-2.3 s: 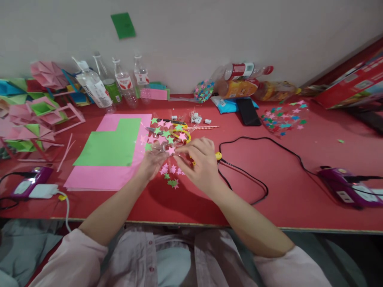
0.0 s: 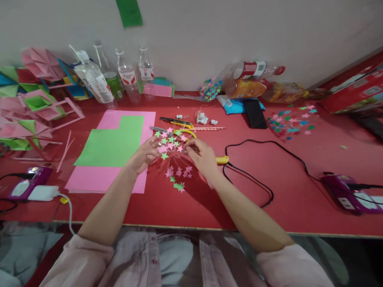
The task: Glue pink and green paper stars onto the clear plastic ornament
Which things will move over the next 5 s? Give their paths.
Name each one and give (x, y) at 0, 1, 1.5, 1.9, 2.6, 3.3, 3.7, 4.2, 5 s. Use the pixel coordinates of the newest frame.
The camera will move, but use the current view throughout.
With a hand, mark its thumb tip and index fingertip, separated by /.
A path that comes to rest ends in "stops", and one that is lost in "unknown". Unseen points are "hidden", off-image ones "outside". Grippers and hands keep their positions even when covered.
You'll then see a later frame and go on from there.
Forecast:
yellow hot glue gun: (214, 160) (214, 160) (214, 160) (214, 160) (214, 160) (203, 158) (206, 147) (206, 169) (204, 168)
left hand: (158, 154)/(159, 137) (145, 139)/(139, 128) (165, 156)/(169, 158) (164, 155)/(167, 157) (170, 160)/(173, 162) (171, 163)/(171, 169) (165, 157)/(166, 160) (163, 151)/(164, 156) (165, 154)/(167, 158)
right hand: (187, 147)/(185, 148) (201, 142)/(197, 143) (181, 174)/(182, 175) (182, 177)/(183, 179) (182, 175)/(181, 177) (214, 160)/(209, 154) (212, 154)/(209, 147) (196, 175)/(192, 167) (192, 175)/(188, 165)

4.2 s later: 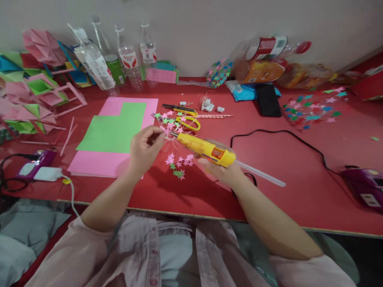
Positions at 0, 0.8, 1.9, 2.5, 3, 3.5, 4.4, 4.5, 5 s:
yellow hot glue gun: (207, 150) (206, 151) hidden (208, 141) (211, 144) stops
pink paper star: (167, 136) (169, 138) (170, 139) (170, 135) (179, 146) (184, 139) (182, 142) stops
left hand: (163, 135)/(164, 139) (165, 138)/(167, 142) (165, 138)/(168, 141) (165, 135)/(165, 138) (175, 147)/(173, 149) (175, 144)/(178, 143) (178, 149)/(183, 140) (178, 149)/(183, 141) (178, 148)/(181, 145)

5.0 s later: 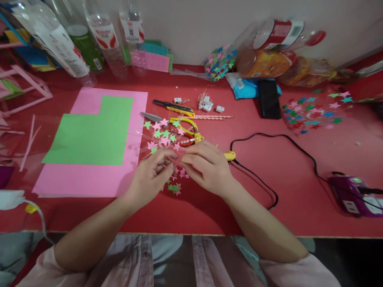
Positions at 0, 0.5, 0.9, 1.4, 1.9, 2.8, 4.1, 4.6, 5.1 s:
pink paper star: (178, 160) (176, 160) (174, 157) (171, 155) (169, 152) (168, 149) (170, 150) stops
left hand: (172, 164)/(176, 160) (171, 164)/(176, 161) (169, 162)/(174, 159) (168, 156)/(169, 153) (166, 155)/(166, 152) (163, 149)/(164, 154) (166, 151)/(167, 156) (168, 152)/(167, 158) (168, 156)/(172, 156)
right hand: (182, 160)/(180, 164) (180, 160)/(181, 163) (178, 158)/(176, 158) (176, 162)/(170, 157) (175, 164)/(167, 155) (177, 165)/(168, 158) (177, 163)/(174, 155) (177, 161)/(174, 155) (175, 161)/(171, 153)

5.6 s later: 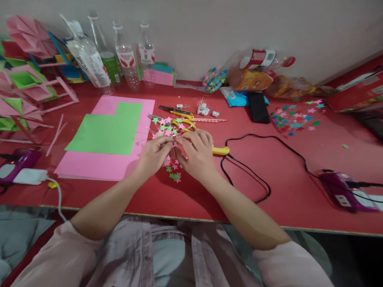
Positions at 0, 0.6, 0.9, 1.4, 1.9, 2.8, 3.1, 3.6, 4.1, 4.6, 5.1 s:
left hand: (171, 143)/(176, 147) (173, 145)/(175, 148) (173, 144)/(176, 144) (167, 142)/(170, 138) (157, 127)/(157, 118) (167, 138)/(171, 121) (168, 139)/(172, 121) (165, 137)/(169, 120) (161, 132)/(163, 116) (171, 144)/(176, 141) (169, 142)/(171, 143)
right hand: (176, 146)/(175, 140) (179, 144)/(178, 144) (180, 143)/(179, 146) (183, 142)/(179, 138) (179, 143)/(175, 135) (174, 141)/(168, 140) (173, 139)/(169, 137) (194, 136)/(189, 130) (188, 143)/(185, 134) (177, 151)/(178, 133) (178, 147)/(178, 131)

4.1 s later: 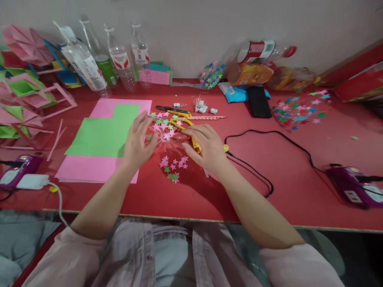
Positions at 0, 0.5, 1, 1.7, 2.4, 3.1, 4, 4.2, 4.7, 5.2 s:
left hand: (156, 133)/(158, 117) (166, 144)/(172, 141) (164, 142)/(167, 143) (153, 138)/(151, 120) (147, 134)/(152, 119) (157, 138)/(156, 141) (163, 143)/(167, 145) (162, 143)/(166, 145) (176, 157)/(175, 160) (177, 157)/(177, 161)
right hand: (183, 143)/(180, 134) (173, 151)/(173, 132) (174, 147)/(173, 131) (186, 142)/(177, 137) (185, 143)/(178, 139) (178, 164)/(181, 165) (167, 170)/(171, 173) (169, 169)/(171, 171) (181, 155)/(181, 159) (183, 162)/(176, 158)

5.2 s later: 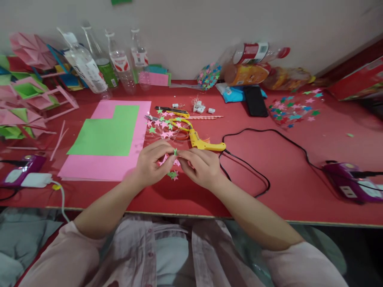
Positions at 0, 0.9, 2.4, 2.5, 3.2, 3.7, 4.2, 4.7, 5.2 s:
yellow hot glue gun: (200, 143) (207, 136) (197, 150) (197, 150) (197, 151) (199, 152) (203, 141) stops
green paper star: (175, 152) (156, 132) (162, 136) (162, 135) (162, 136) (165, 139) (168, 143) (173, 148) (179, 156)
left hand: (174, 154)/(175, 158) (153, 135)/(153, 143) (157, 139)/(159, 145) (157, 139)/(159, 146) (157, 138)/(159, 145) (160, 145)/(165, 148) (164, 144)/(163, 149) (170, 149)/(168, 155) (177, 154)/(176, 161)
right hand: (181, 158)/(174, 155) (214, 143)/(208, 138) (185, 157)/(183, 156) (185, 157)/(184, 157) (184, 158)/(181, 155) (188, 155)/(199, 157) (212, 147)/(207, 143) (192, 151)/(187, 151) (186, 159)/(182, 163)

